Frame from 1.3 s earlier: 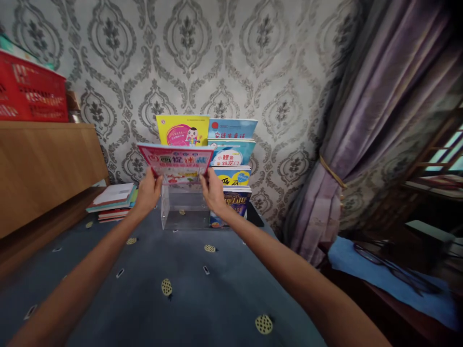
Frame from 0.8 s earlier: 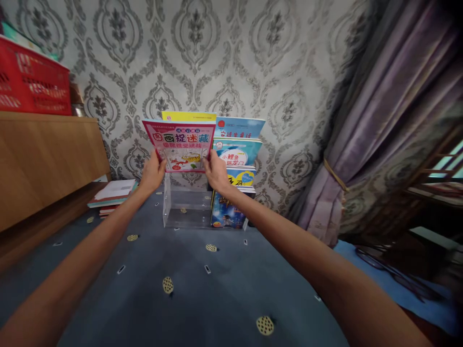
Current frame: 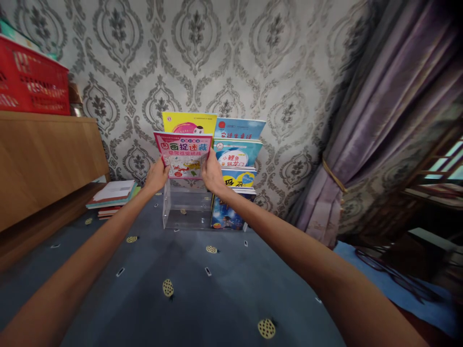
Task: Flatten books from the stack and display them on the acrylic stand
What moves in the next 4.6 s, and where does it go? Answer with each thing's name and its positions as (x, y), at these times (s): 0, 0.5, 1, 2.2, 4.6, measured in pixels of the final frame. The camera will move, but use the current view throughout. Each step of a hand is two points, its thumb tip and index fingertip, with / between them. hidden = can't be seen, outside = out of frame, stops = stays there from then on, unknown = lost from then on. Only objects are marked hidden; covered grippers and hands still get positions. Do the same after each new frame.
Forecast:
pink children's picture book: (184, 156) (185, 156) (183, 153) (189, 164) (189, 168)
left hand: (168, 167)/(166, 160) (168, 165)/(166, 162) (167, 164)/(166, 161) (168, 165)/(168, 166) (133, 201)/(122, 193)
right hand: (202, 161)/(201, 149) (201, 156)/(203, 142) (204, 155)/(201, 138) (195, 182)/(196, 165) unknown

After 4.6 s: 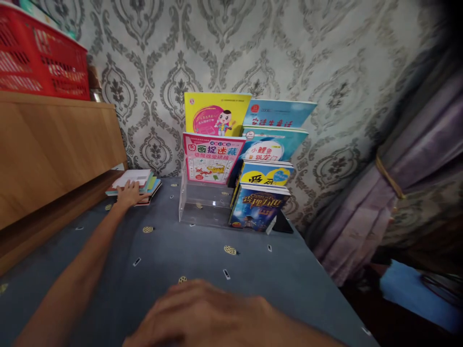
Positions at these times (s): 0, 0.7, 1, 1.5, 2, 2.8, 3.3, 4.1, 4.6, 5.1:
white booklet with gray lines: (133, 177) (132, 180) (132, 179) (132, 180) (133, 182) (148, 216) (150, 225) (185, 248) (214, 263) (212, 264)
left hand: (148, 191)/(139, 182) (138, 192)/(139, 191) (134, 192)/(139, 192) (136, 191)/(140, 190) (134, 196)/(140, 186) (155, 232)/(158, 221) (149, 219)/(148, 209) (167, 234)/(170, 225) (191, 245)/(190, 239) (203, 250)/(210, 240)

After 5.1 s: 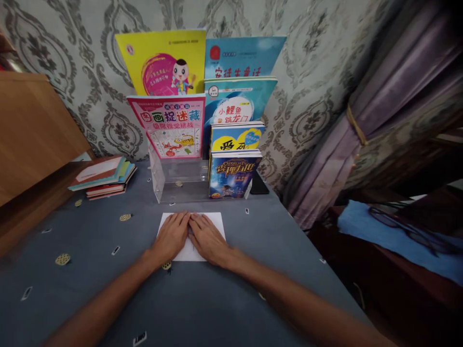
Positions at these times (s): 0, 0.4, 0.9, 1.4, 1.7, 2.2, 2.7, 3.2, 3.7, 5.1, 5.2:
left hand: (184, 226)/(192, 215) (187, 226)/(191, 216) (188, 226)/(191, 218) (171, 226)/(175, 218) (162, 231)/(172, 222) (143, 262)/(162, 255) (157, 267)/(177, 261) (214, 264)/(227, 258) (222, 262)/(236, 257) (181, 220)/(179, 203) (180, 227)/(181, 215)
right hand: (189, 234)/(184, 219) (193, 234)/(189, 218) (212, 231)/(208, 218) (211, 231)/(208, 219) (211, 231)/(208, 218) (211, 231)/(207, 219) (211, 227)/(206, 217) (221, 210)/(214, 204) (223, 215)/(214, 211) (255, 235)/(243, 227) (252, 235)/(242, 227)

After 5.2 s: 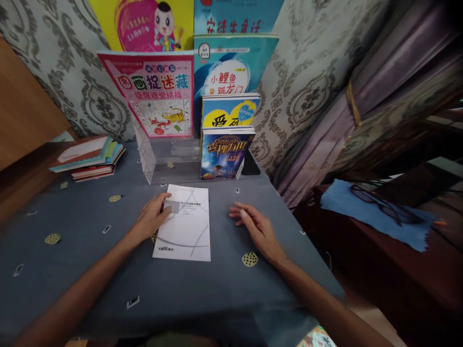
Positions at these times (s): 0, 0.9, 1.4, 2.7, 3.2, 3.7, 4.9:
white booklet with gray lines: (184, 221) (186, 224) (186, 224) (186, 224) (185, 229) (184, 227) (165, 157)
left hand: (171, 205)/(172, 194) (169, 203)/(175, 196) (165, 213)/(173, 206) (186, 222)/(194, 211) (174, 211)/(176, 194) (175, 212)/(179, 204) (144, 164)/(147, 167)
right hand: (241, 211)/(232, 204) (186, 207)/(187, 192) (202, 208)/(198, 195) (206, 220)/(199, 211) (207, 244)/(198, 233) (211, 238)/(203, 219) (191, 167)/(183, 163)

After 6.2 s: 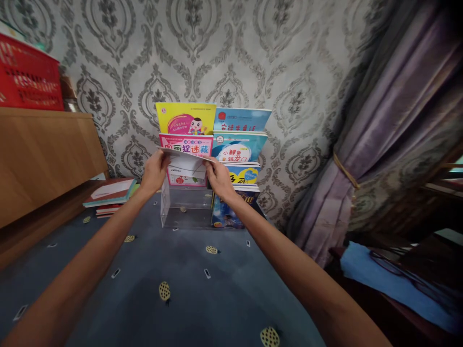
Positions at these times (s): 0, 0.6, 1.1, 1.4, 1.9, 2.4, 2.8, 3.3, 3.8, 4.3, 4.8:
left hand: (168, 159)/(170, 159) (168, 165)/(170, 166) (168, 170)/(167, 169) (168, 170)/(165, 167) (166, 166)/(164, 167) (165, 165)/(164, 165) (165, 165)/(165, 165) (154, 185)/(155, 185) (123, 205)/(117, 191) (114, 206)/(117, 196) (110, 205)/(119, 197)
right hand: (207, 163)/(200, 157) (204, 161)/(201, 154) (205, 166)/(205, 150) (206, 169)/(205, 152) (205, 175)/(205, 159) (200, 192)/(199, 173) (185, 234)/(178, 215) (186, 251)/(178, 238) (185, 252)/(177, 241) stops

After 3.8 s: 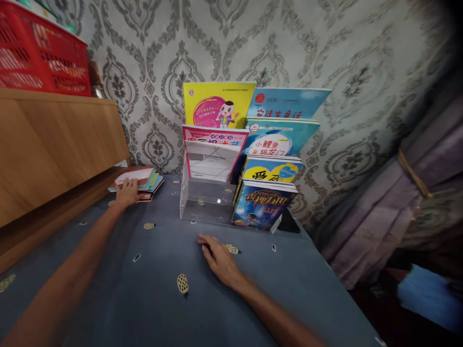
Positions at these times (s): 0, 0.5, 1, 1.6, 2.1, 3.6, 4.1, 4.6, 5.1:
reddish-brown book with white panel: (134, 175) (133, 179) (132, 181) (134, 196) (137, 208) (139, 230) (159, 249) (190, 248) (211, 251)
left hand: (143, 192)/(138, 179) (135, 193)/(138, 183) (132, 192)/(139, 184) (131, 218)/(141, 206) (145, 214)/(142, 206) (141, 210)/(139, 206) (150, 227)/(144, 224) (164, 242)/(157, 243) (185, 245)/(181, 246)
right hand: (204, 247)/(195, 236) (204, 247)/(194, 238) (203, 248)/(193, 238) (203, 248)/(193, 241) (202, 248)/(193, 242) (201, 249)/(191, 246) (202, 246)/(192, 241) (194, 261)/(190, 260) (200, 257)/(195, 250)

